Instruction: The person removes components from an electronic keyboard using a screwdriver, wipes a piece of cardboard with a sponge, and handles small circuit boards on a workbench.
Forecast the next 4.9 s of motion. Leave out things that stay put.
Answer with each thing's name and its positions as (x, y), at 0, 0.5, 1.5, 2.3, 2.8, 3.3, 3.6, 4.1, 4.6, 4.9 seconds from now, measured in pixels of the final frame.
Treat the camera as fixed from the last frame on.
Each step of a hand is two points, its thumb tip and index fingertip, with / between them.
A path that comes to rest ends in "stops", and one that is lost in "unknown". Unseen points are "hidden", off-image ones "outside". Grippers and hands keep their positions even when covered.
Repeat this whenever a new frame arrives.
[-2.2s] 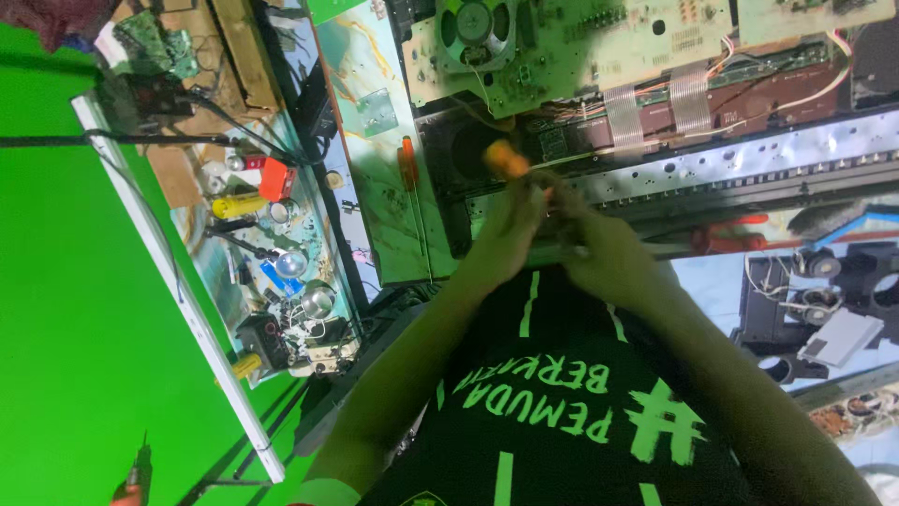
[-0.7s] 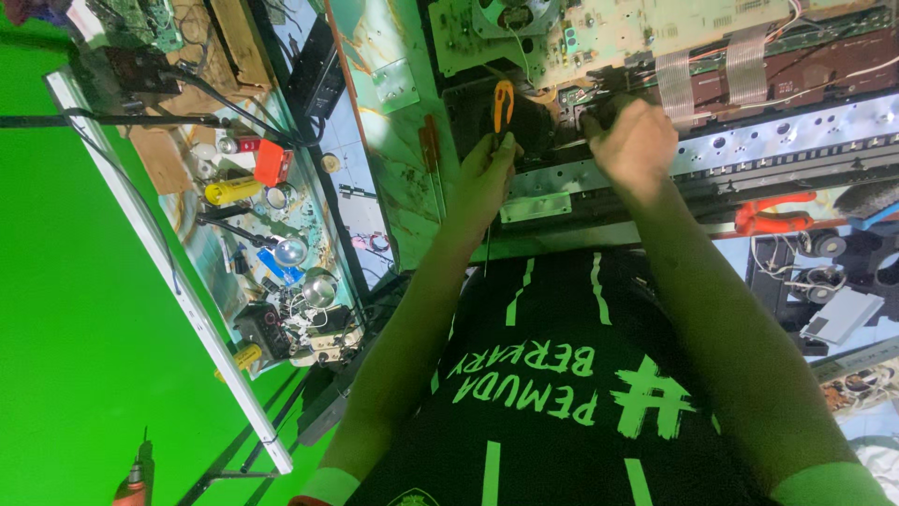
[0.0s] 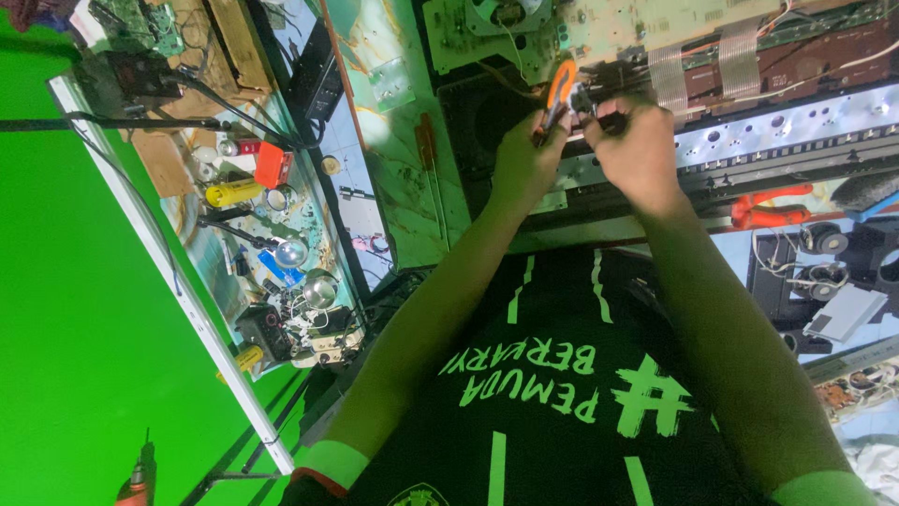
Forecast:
long screwdriver with orange and black handle: (545, 124) (541, 146) (485, 143) (586, 154) (561, 171) (529, 246) (523, 281) (424, 283) (332, 204) (313, 190)
small shiny metal bracket: (579, 107) (570, 139) (518, 131) (639, 152) (617, 168) (574, 229) (557, 253) (463, 250) (381, 200) (368, 187)
left hand: (570, 120)/(564, 123) (573, 154)/(561, 136) (509, 142)/(512, 140) (607, 175)/(611, 162) (593, 186)/(593, 182) (556, 245)/(563, 239) (547, 282)/(543, 267) (446, 271)/(446, 264) (350, 202)/(363, 212) (331, 191)/(348, 185)
right hand: (586, 120)/(599, 112) (571, 128)/(565, 124) (585, 118)/(583, 110) (654, 175)/(652, 163) (634, 194)/(633, 183) (594, 251)/(589, 237) (576, 286)/(570, 269) (474, 274)/(470, 261) (374, 218)/(375, 209) (356, 210)/(354, 193)

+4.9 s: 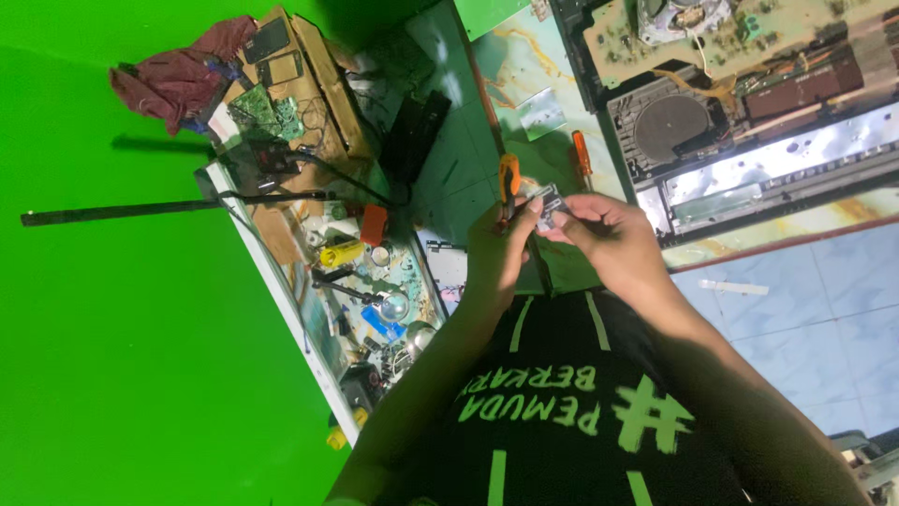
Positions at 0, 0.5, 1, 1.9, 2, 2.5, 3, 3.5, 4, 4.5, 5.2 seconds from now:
long screwdriver with orange and black handle: (506, 211) (507, 188) (499, 147) (481, 112) (485, 104) (522, 72) (535, 72) (534, 76) (533, 74) (526, 55) (514, 42)
small shiny metal bracket: (548, 207) (562, 180) (566, 132) (573, 133) (570, 128) (573, 109) (568, 102) (561, 100) (561, 103) (548, 87) (542, 72)
left hand: (534, 206)/(533, 205) (539, 189)/(535, 184) (521, 141)/(524, 141) (500, 110)/(506, 114) (504, 109)/(510, 110) (525, 79)/(530, 84) (537, 83)/(537, 92) (539, 88)/(528, 99) (539, 86)/(533, 90) (532, 65)/(531, 78) (522, 53)/(523, 63)
right hand: (562, 221)/(554, 206) (570, 195)/(565, 187) (570, 166)/(568, 155) (574, 169)/(581, 154) (572, 168)/(584, 151) (573, 150)/(580, 154) (564, 132)/(575, 141) (556, 126)/(569, 125) (557, 130)/(566, 124) (531, 130)/(552, 121) (548, 114)/(558, 105)

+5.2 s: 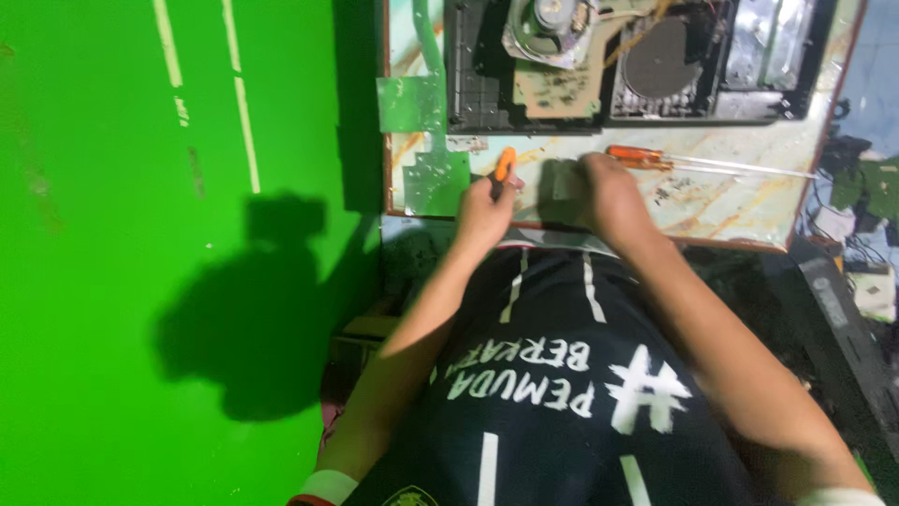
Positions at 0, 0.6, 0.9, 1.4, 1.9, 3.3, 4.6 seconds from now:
long screwdriver with orange and black handle: (499, 183) (512, 180) (509, 184) (522, 184) (652, 190) outside hidden
left hand: (514, 180)/(519, 182) (527, 179)/(532, 181) (523, 182)/(527, 184) (537, 182)/(533, 175) (674, 220)/(642, 179) outside outside
right hand: (583, 178)/(580, 165) (573, 192)/(566, 175) (569, 194)/(562, 171) (569, 207)/(571, 185) (617, 237)/(602, 219) outside outside

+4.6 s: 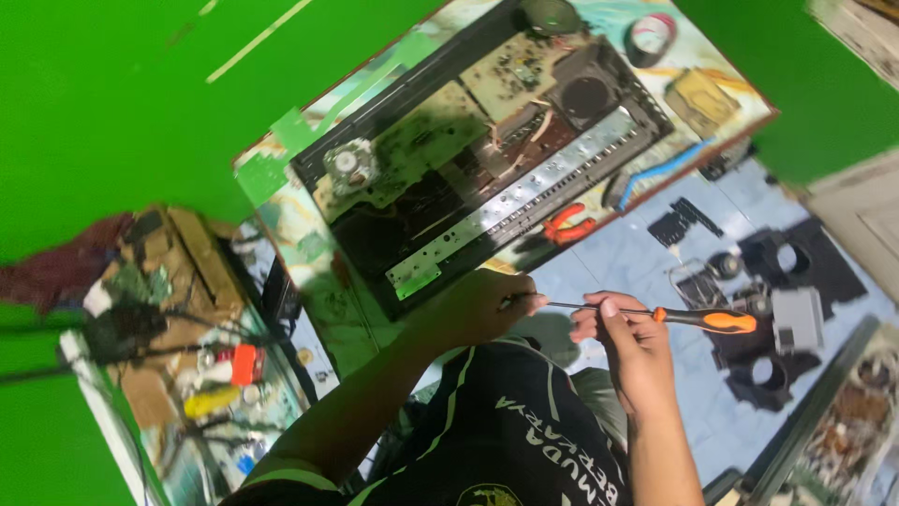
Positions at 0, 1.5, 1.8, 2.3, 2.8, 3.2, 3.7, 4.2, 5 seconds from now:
long screwdriver with orange and black handle: (649, 313) (577, 273) (571, 219) (579, 163) (592, 160) (590, 161) (590, 168) (581, 179) (577, 172)
left hand: (541, 303)/(526, 308) (490, 343)/(486, 344) (484, 298)/(488, 295) (491, 255)/(496, 259) (471, 256)/(474, 270) (465, 266)/(470, 275) (462, 267)/(456, 263) (461, 244)/(456, 249) (444, 240)/(434, 238)
right hand: (609, 305)/(591, 300) (556, 299)/(545, 303) (546, 255)/(534, 257) (533, 218)/(521, 220) (536, 193)/(526, 191) (533, 192)/(522, 191) (535, 199)/(524, 199) (528, 209)/(516, 207) (524, 199)/(513, 197)

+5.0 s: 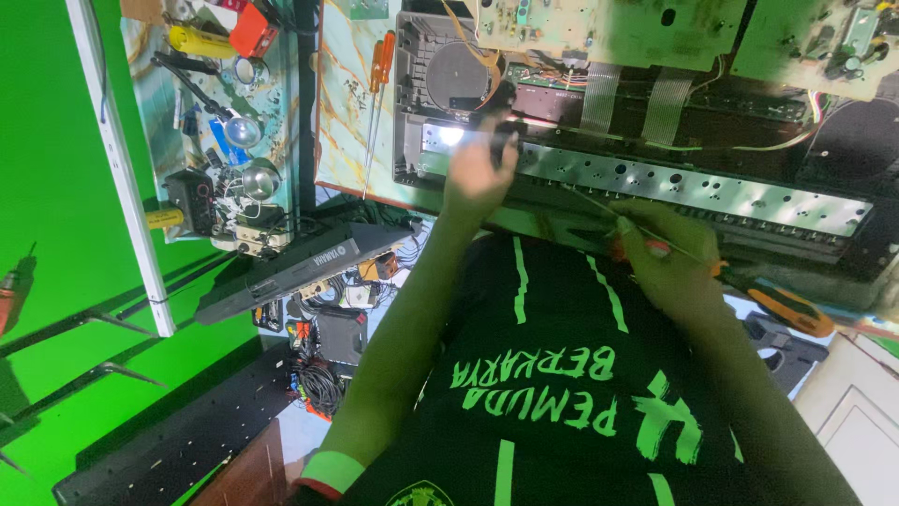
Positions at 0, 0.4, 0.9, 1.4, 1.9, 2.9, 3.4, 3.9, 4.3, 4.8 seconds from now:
long screwdriver with orange and black handle: (707, 264) (723, 253) (723, 267) (723, 289) (753, 313) outside (870, 300) (828, 295) (813, 262) (889, 195)
left hand: (510, 145)/(504, 124) (502, 161)/(507, 152) (518, 119)/(529, 110) (549, 136)/(550, 102) (612, 232)/(632, 213) (779, 214)/(782, 174) (794, 194)/(762, 169) (751, 200)/(760, 178) (773, 194)/(749, 180) outside
right hand: (624, 223)/(618, 203) (636, 213)/(632, 204) (638, 226)/(633, 216) (651, 237)/(645, 225) (670, 257)/(669, 247) (846, 241)/(846, 220) (825, 235)/(831, 208) (819, 238)/(830, 207) (796, 234)/(792, 215) (809, 204)/(798, 183)

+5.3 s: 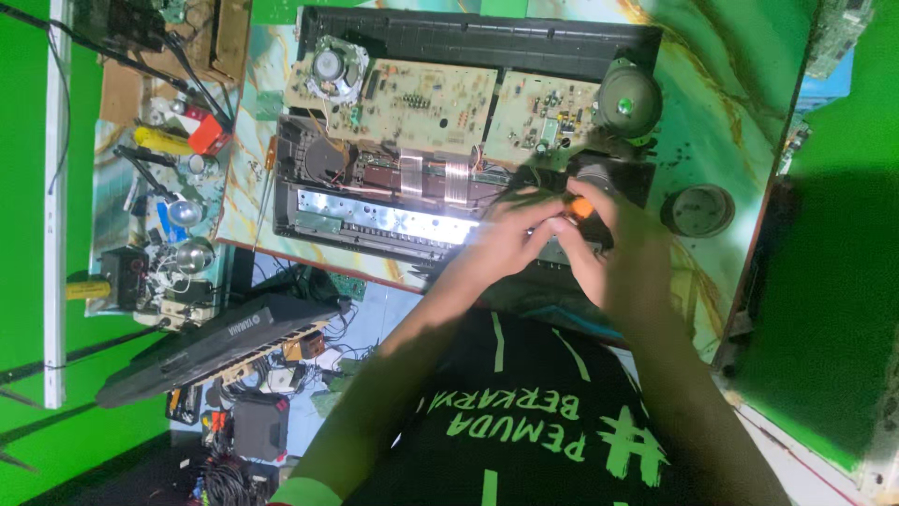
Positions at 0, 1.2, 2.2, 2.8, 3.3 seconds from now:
left hand: (559, 222)/(569, 201) (561, 228)/(569, 210) (568, 233)/(577, 208) (567, 228)/(567, 208) (562, 235)/(565, 222)
right hand: (560, 224)/(577, 186) (561, 214)/(562, 162) (562, 224)/(570, 191) (554, 220)/(580, 206) (545, 234)/(571, 201)

